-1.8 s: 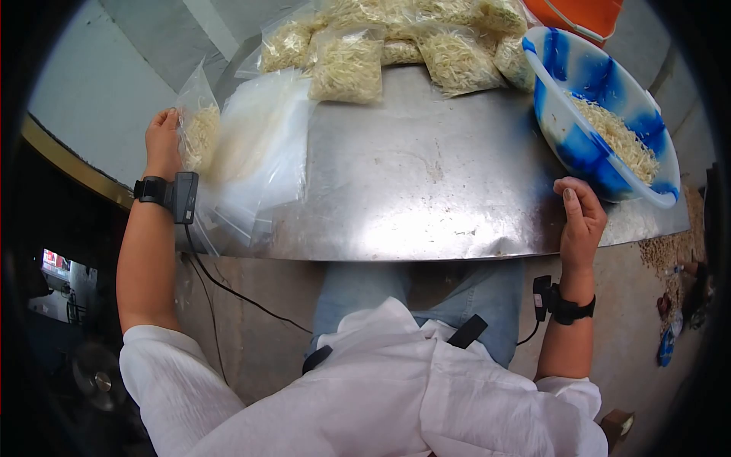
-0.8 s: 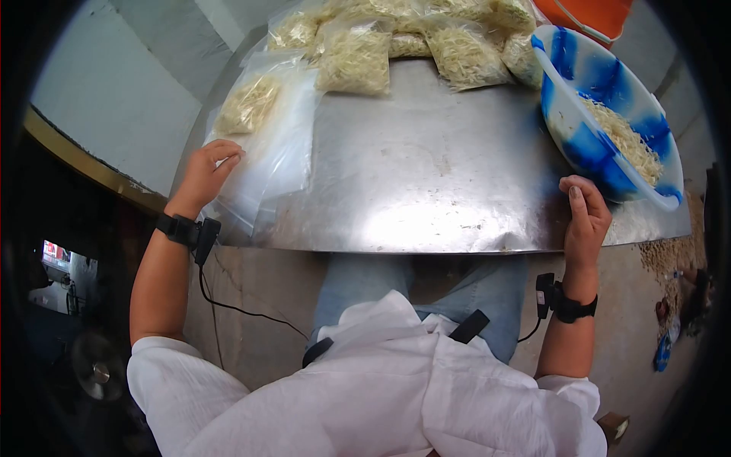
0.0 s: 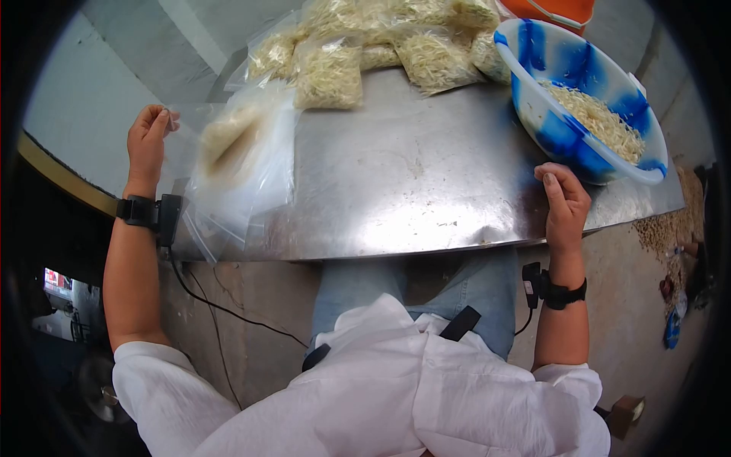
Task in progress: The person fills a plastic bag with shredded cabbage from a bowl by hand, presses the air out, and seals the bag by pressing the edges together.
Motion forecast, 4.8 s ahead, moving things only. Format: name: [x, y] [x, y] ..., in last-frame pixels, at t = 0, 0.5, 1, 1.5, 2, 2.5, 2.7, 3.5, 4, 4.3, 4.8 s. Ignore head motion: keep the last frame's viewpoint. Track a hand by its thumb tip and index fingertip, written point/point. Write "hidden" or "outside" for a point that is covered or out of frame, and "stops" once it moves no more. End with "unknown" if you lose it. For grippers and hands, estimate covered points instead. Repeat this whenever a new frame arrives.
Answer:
clear plastic zip bag: [223, 149] [254, 80] [455, 177] [437, 176] [420, 182] [422, 191] [429, 169] [443, 197] [430, 192] [427, 188] [442, 186]
left hand: [163, 111]/[169, 112] [178, 27]/[197, 14] [387, 234]/[402, 235] [343, 214]/[356, 213] [333, 231]/[352, 224] [442, 188]/[456, 166] [423, 209]/[446, 178] [484, 164]/[482, 180] [477, 154]/[479, 168] [476, 156]/[476, 168] [467, 155]/[458, 156]
right hand: [548, 175]/[542, 172] [557, 176]/[550, 170] [551, 203]/[551, 192] [516, 210]/[511, 180] [496, 215]/[488, 182] [494, 196]/[488, 169] [502, 178]/[495, 158] [517, 190]/[507, 179] [482, 192]/[477, 180] [480, 169]/[485, 143] [516, 150]/[522, 149]

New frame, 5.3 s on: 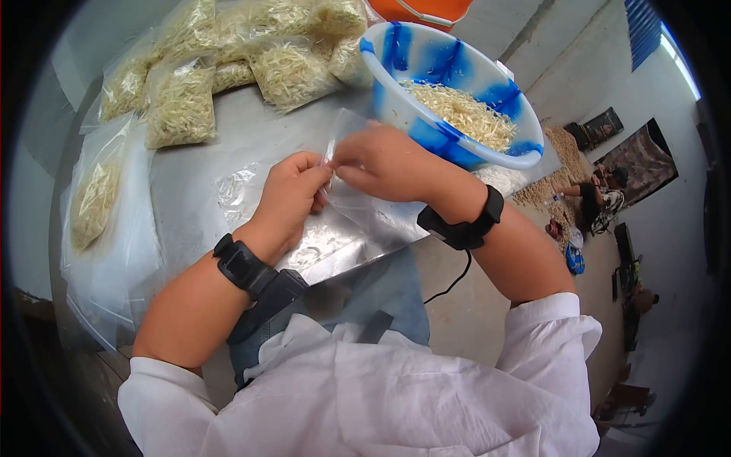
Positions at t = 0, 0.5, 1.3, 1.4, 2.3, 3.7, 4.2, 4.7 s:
clear plastic zip bag: [326, 211] [315, 206] [303, 198] [305, 194] [307, 182] [308, 187] stops
left hand: [328, 173]/[331, 172] [314, 160]/[313, 161] [309, 153]/[306, 157] [312, 155]/[307, 158] [317, 159]/[311, 162] [320, 159]/[312, 166] [323, 163]/[317, 167] [322, 164]/[318, 167]
right hand: [351, 174]/[344, 170] [355, 205]/[332, 158] [416, 97]/[413, 82] [455, 79]/[454, 65] [454, 120]/[443, 88] [449, 129]/[425, 101] [468, 92]/[455, 63] [492, 108]/[477, 81]

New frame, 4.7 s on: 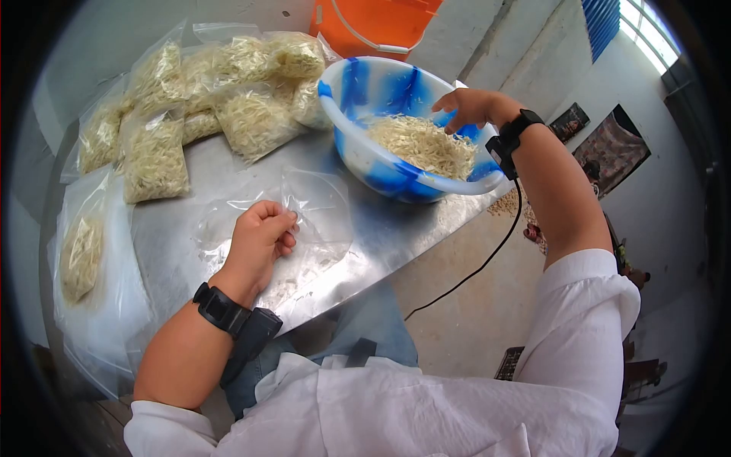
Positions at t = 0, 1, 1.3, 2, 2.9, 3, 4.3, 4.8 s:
clear plastic zip bag: [283, 238] [280, 238] [279, 238] [277, 241] [283, 253] [282, 254] [273, 263] [274, 251]
handful of shredded cabbage: hidden [442, 164] [441, 162] [447, 115] [381, 106] [338, 148] [309, 235] [314, 208]
right hand: [450, 134]/[434, 109] [443, 185]/[431, 155] [450, 187]/[430, 158] [450, 132]/[441, 104] [395, 126]/[378, 74] [353, 165]/[333, 111] [324, 245]/[293, 218] [310, 229]/[300, 207]

